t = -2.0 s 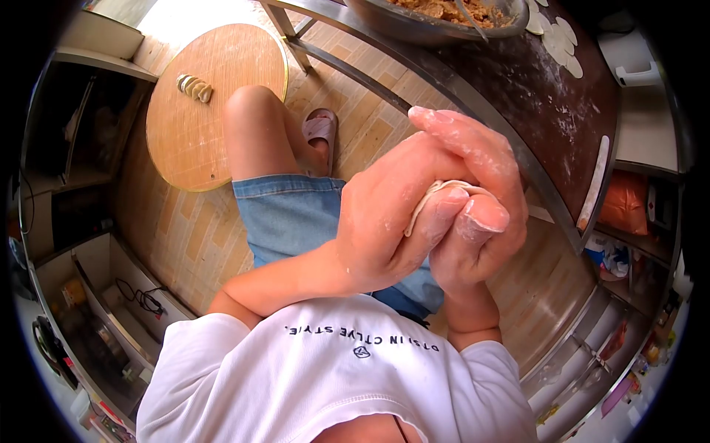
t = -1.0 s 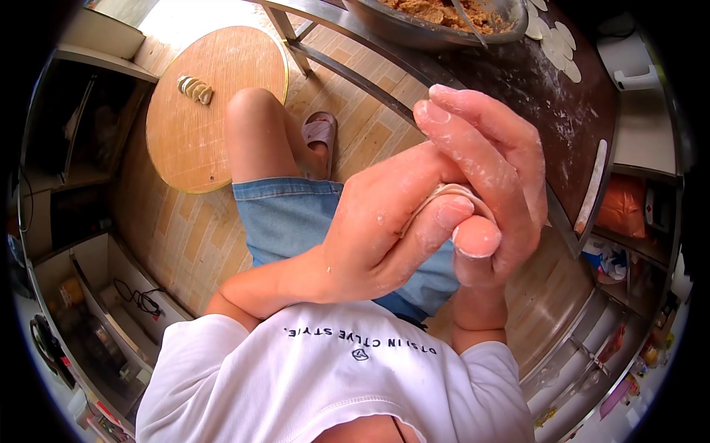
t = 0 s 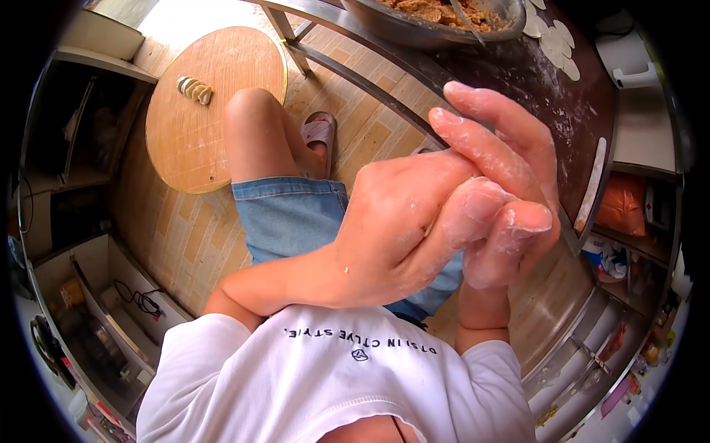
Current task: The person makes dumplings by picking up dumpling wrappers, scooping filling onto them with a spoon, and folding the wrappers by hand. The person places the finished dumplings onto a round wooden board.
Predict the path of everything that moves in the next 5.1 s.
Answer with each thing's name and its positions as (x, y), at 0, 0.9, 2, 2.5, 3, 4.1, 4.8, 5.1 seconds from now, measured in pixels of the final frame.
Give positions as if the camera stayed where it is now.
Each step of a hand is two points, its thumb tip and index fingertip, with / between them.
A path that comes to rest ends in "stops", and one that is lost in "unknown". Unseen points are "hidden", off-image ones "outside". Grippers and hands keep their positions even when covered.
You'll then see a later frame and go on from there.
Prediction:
pinched white dumpling: (479, 190) hidden (435, 133) (444, 179) (458, 168) (438, 156) (349, 77) (366, 99)
left hand: (488, 203)/(478, 208) (504, 209)/(504, 187) (459, 148)/(466, 123) (440, 208)/(493, 117) (449, 191)/(444, 19) (456, 179)/(405, 18) (368, 94)/(376, 56) (377, 119)/(382, 76)
right hand: (545, 254)/(443, 118) (487, 224)/(444, 108) (421, 158)/(491, 30) (439, 174)/(471, 160) (424, 188)/(452, 174) (463, 268)/(568, 91) (385, 108)/(405, 34) (396, 69)/(362, 65)

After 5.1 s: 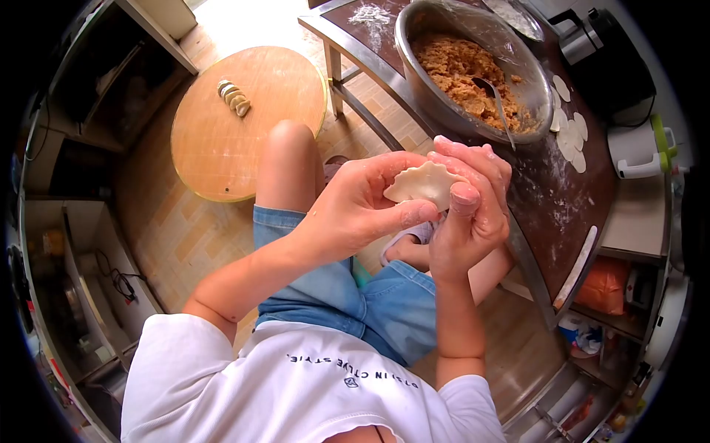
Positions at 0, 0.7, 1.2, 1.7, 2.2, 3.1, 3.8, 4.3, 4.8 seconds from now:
pinched white dumpling: (425, 185) outside (373, 14) (211, 72) (220, 79) stops
round dumpling wrapper: hidden hidden hidden hidden hidden hidden (549, 118) (558, 111) (472, 222)
left hand: (435, 208)/(439, 168) (376, 4)/outside (371, 17)/(381, 11) (213, 76)/(214, 69) (220, 81)/(221, 75) (371, 5)/outside (336, 106)/(343, 98) (402, 193)/(411, 188) (458, 199)/(479, 199)
right hand: (463, 181)/(432, 160) (488, 225)/(466, 180) (468, 216)/(454, 184) (401, 194)/(395, 187) (366, 161)/(367, 169) (408, 210)/(396, 245) (556, 114)/(559, 111) (564, 106)/(565, 108) (497, 221)/(509, 213)

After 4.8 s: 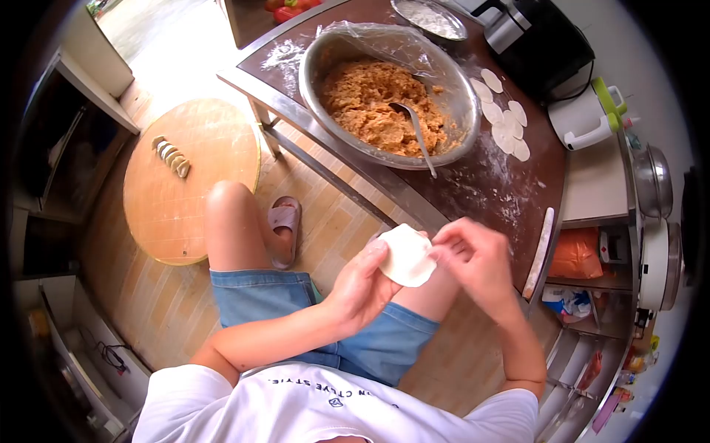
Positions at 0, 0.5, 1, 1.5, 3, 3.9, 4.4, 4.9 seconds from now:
round dumpling wrapper: (406, 256) (329, 265) (326, 248) (333, 219) (353, 223) (367, 197) (351, 227) (351, 245)
metal spoon: (416, 127) (429, 95) (359, 105) (417, 135) (441, 132) (457, 155) (409, 241) (427, 214)
left hand: (387, 238)/(411, 229) (321, 238)/(350, 238) (320, 228)/(341, 223) (315, 201)/(341, 190) (327, 207)/(358, 199) (328, 176)/(374, 174) (314, 210)/(359, 206) (312, 224)/(358, 218)
right hand: (429, 251)/(442, 238) (432, 85)/(430, 87) (370, 98)/(370, 97) (464, 101)/(440, 115) (473, 163)/(469, 152) (536, 148)/(497, 146) (429, 328)/(427, 311) (483, 291)/(460, 251)

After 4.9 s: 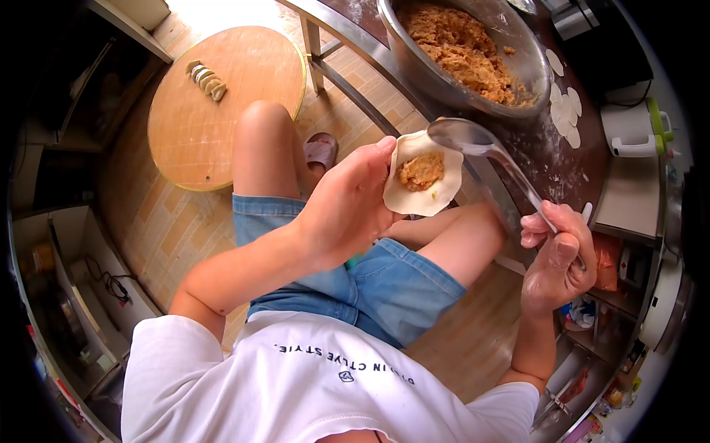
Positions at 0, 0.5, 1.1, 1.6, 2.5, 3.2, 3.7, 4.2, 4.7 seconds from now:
round dumpling wrapper: (423, 173) (413, 157) (406, 155) (402, 134) (412, 114) (440, 94) (420, 102) (423, 114) (405, 100)
metal spoon: (503, 161) (478, 181) (541, 154) (527, 52) (488, 36) (513, 54) (453, 157) (478, 111) (488, 30)
left hand: (385, 138)/(434, 145) (374, 127)/(427, 130) (363, 131)/(414, 128) (368, 105)/(404, 115) (377, 89)/(414, 103) (398, 60)/(443, 80) (377, 71)/(432, 92) (379, 80)/(433, 99) (366, 67)/(409, 82)
right hand: (571, 248)/(544, 203) (522, 311)/(514, 260) (579, 250)/(565, 213) (572, 102)/(553, 100) (565, 93)/(527, 93) (586, 110)/(546, 108) (477, 241)/(468, 227) (571, 198)/(536, 173) (505, 77)/(508, 71)

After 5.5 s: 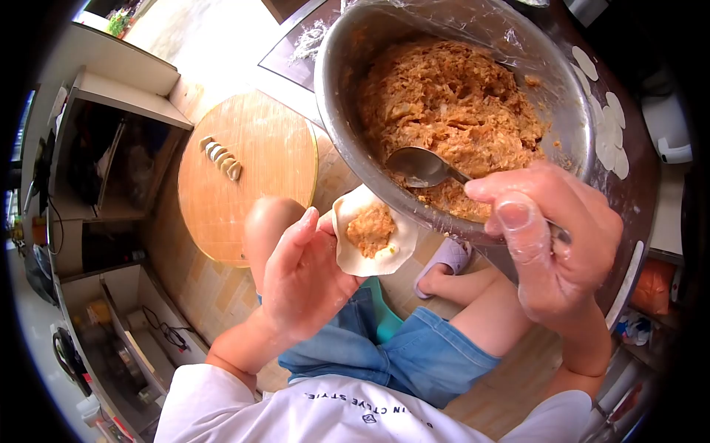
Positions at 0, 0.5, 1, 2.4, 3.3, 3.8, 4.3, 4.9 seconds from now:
round dumpling wrapper: (374, 231) (377, 285) (355, 313) (363, 438) outside outside outside outside
metal spoon: (446, 172) (450, 297) (513, 282) (509, 188) stops
left hand: (304, 205)/(372, 198) (308, 251)/(395, 257) (292, 288)/(377, 282) outside/(359, 428) outside outside outside outside
right hand: (511, 199)/(493, 189) outside/(503, 406) outside/(548, 368) outside/(466, 408) outside outside outside outside

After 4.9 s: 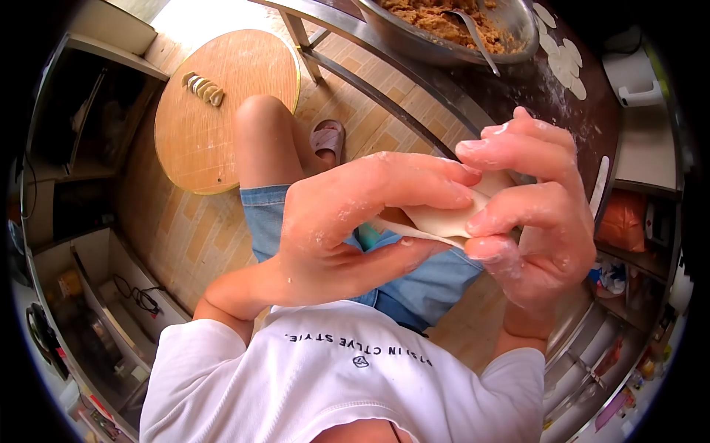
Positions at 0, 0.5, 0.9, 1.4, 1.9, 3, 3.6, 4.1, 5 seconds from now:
round dumpling wrapper: (442, 219) (434, 214) (419, 216) (415, 202) (440, 212) (451, 245) (434, 221) (428, 208) (446, 228)
left hand: (423, 237)/(453, 195) (427, 248)/(433, 150) (413, 245)/(434, 175) (404, 223)/(432, 171) (413, 237)/(437, 200) (451, 260)/(494, 186) (434, 239)/(464, 167) (438, 235)/(461, 166) (439, 260)/(473, 186)
right hand: (455, 295)/(492, 215) (447, 266)/(492, 225) (446, 223)/(469, 204) (428, 229)/(467, 199) (440, 323)/(476, 103) (449, 286)/(499, 205) (417, 232)/(473, 202) (429, 263)/(464, 218) (447, 339)/(456, 137)

